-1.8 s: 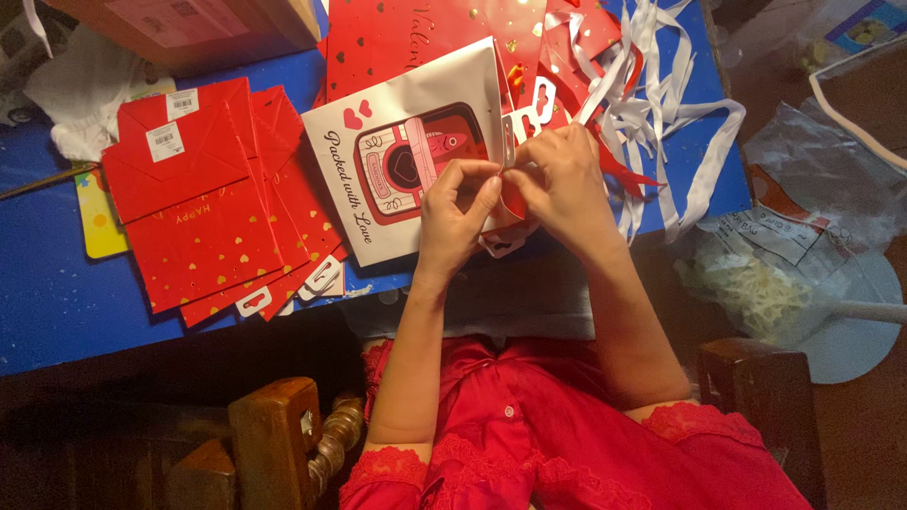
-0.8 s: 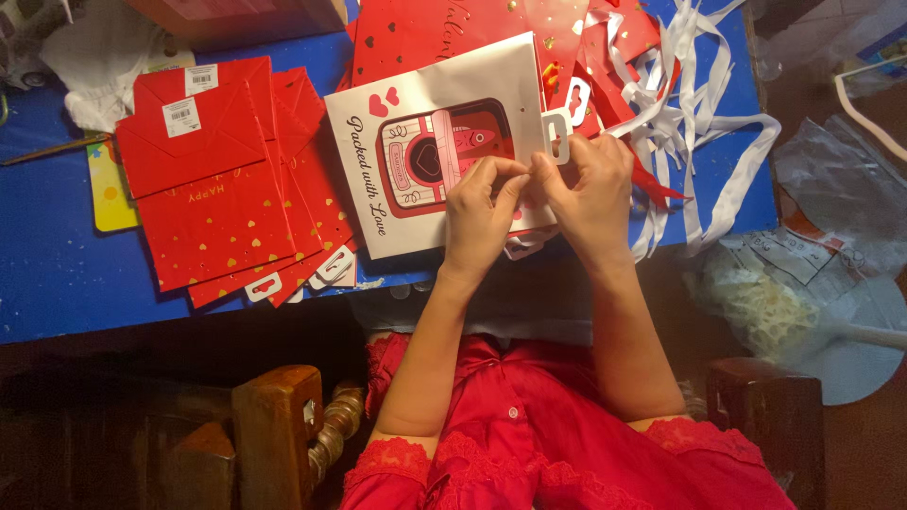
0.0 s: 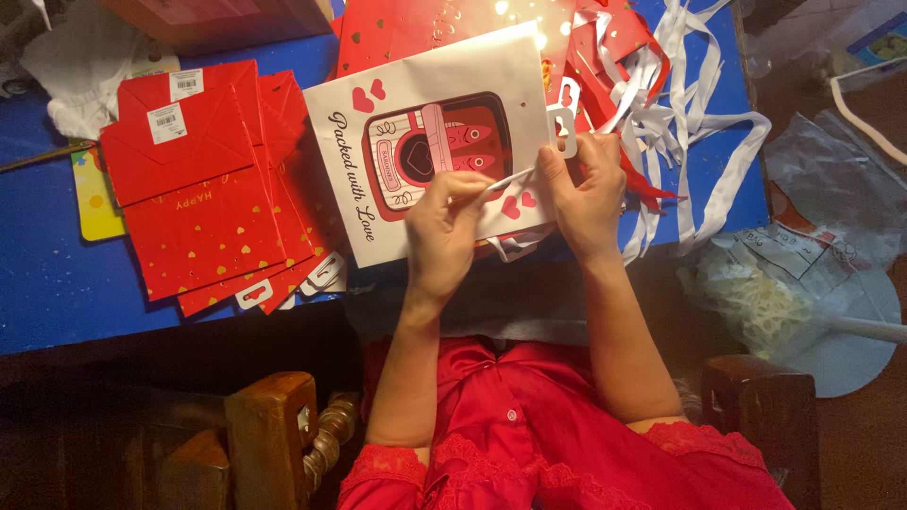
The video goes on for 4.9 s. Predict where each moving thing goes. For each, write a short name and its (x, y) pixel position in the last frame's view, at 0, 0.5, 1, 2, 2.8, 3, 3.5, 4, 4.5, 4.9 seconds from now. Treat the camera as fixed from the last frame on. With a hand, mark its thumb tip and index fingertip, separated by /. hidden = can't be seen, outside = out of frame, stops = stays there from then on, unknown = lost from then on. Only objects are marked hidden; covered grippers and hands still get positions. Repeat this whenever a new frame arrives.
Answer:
white ribbon: (507, 180) (480, 170) (493, 173) (509, 193) (486, 175) (486, 173) (469, 156) (607, 140) (598, 188) (522, 186)
left hand: (481, 191)/(481, 190) (486, 183)/(473, 140) (498, 180)/(511, 176) (526, 181)/(514, 176) (495, 164)/(493, 161) (495, 163)/(496, 161) (480, 152)/(494, 157) (488, 159)/(491, 160) (552, 187)/(515, 129) (534, 198)/(506, 140)
right hand: (542, 151)/(555, 146) (544, 149)/(556, 146) (545, 150)/(559, 146) (537, 166)/(549, 157) (554, 176)/(545, 164) (552, 176)/(544, 162) (514, 195)/(523, 189) (681, 111)/(670, 107) (667, 134)/(641, 140) (544, 167)/(533, 153)

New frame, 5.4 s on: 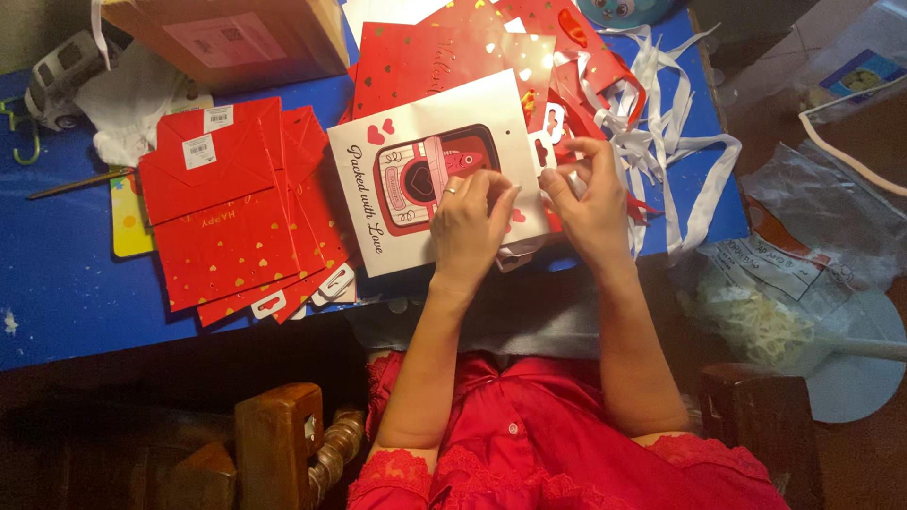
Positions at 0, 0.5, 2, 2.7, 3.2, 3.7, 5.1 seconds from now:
white ribbon: hidden hidden (529, 180) (512, 184) (495, 173) (494, 176) (481, 184)
left hand: (519, 196)/(502, 182) (516, 192)/(502, 182) (520, 180)/(505, 156) (513, 176)/(506, 173) (505, 180)/(503, 175) (505, 185)/(506, 185) (465, 174)/(469, 174)
right hand: (549, 170)/(566, 149) (544, 178)/(557, 146) (540, 183)/(546, 177) (527, 191)/(532, 183) (533, 192)/(524, 175) (522, 201)/(529, 191) (529, 195)/(519, 197)

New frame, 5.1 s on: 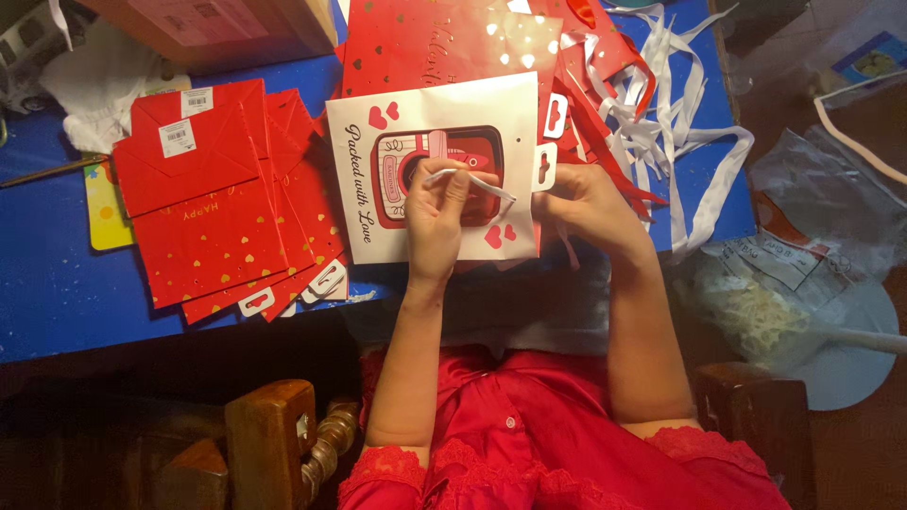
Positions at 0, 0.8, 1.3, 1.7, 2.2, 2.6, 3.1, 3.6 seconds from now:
white ribbon: (479, 183) (467, 175) (474, 182) (460, 179) (456, 183) (446, 174) (431, 173) (430, 173)
left hand: (462, 173)/(466, 172) (495, 185)/(490, 190) (511, 202)/(504, 192) (484, 180)/(483, 183) (505, 200)/(503, 197) (498, 189)/(492, 181) (487, 180)/(489, 184) (493, 184)/(493, 190)

